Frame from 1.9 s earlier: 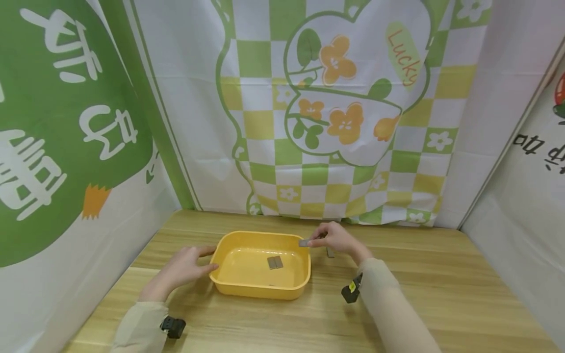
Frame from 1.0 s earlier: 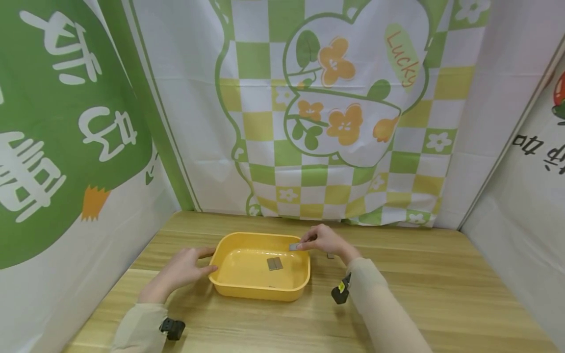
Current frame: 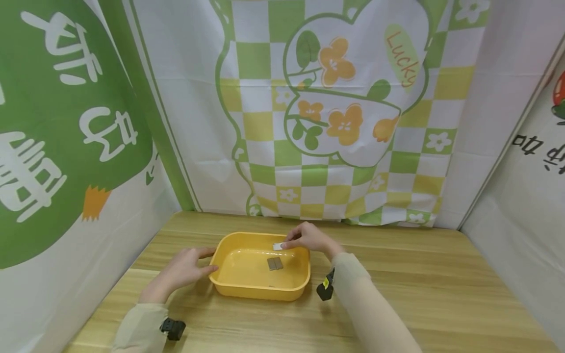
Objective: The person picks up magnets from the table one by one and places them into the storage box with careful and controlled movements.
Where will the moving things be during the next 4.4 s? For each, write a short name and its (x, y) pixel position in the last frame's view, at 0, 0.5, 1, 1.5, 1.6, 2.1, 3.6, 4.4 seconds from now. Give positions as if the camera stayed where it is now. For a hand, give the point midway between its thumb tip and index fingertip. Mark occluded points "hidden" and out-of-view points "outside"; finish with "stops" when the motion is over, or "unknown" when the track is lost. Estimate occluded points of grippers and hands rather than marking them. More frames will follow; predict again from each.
small silver rectangular magnet: (278, 246) (273, 246) (267, 245) (261, 247) (260, 247) (256, 248) (250, 269) (250, 269)
right hand: (276, 244) (270, 243) (266, 243) (259, 244) (259, 244) (255, 245) (261, 242) (273, 237)

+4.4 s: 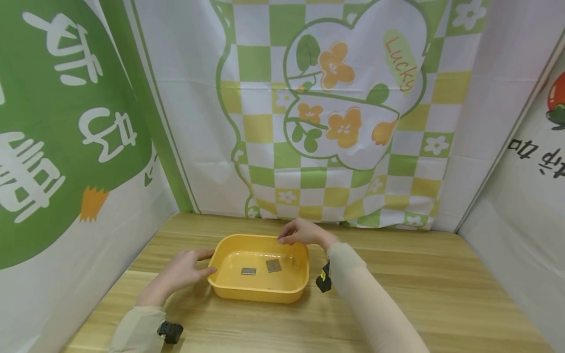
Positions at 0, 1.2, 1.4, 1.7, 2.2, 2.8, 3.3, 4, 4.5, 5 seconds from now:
right hand: (272, 239) (291, 236) (294, 236) (298, 238) (307, 243) (316, 247) (320, 249) stops

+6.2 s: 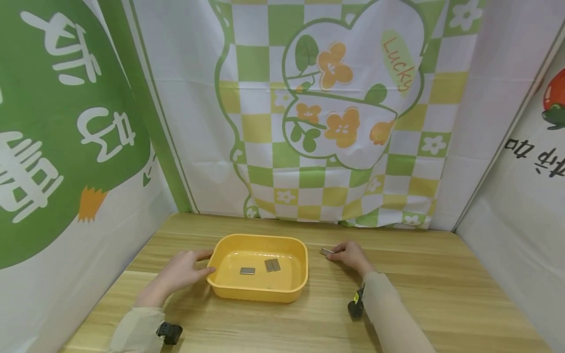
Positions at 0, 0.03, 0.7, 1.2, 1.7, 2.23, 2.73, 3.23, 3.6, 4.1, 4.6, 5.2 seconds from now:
small silver rectangular magnet: (326, 252) (326, 252) (327, 251) (326, 250) (327, 249) (326, 245) (324, 243) (319, 241) (315, 241) (309, 240) (304, 239) (294, 237)
right hand: (321, 253) (321, 253) (322, 252) (322, 252) (322, 250) (321, 247) (319, 244) (313, 242) (309, 242) (304, 241) (299, 240) (290, 237)

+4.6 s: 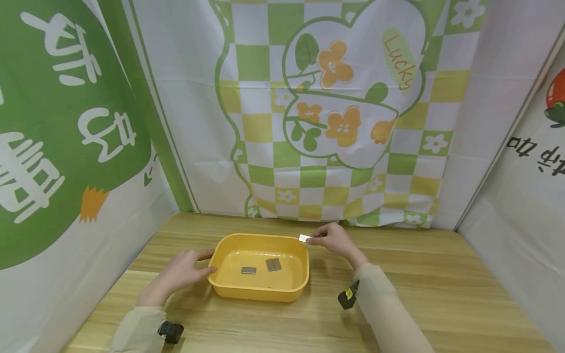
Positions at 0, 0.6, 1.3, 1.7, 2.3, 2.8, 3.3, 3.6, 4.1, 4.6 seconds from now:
small silver rectangular magnet: (305, 238) (295, 237) (288, 237) (283, 239) (274, 241) (270, 244) (264, 245) (261, 244) (257, 247) (250, 261)
right hand: (300, 240) (291, 237) (284, 237) (280, 238) (271, 240) (266, 241) (263, 244) (260, 244) (255, 247) unknown

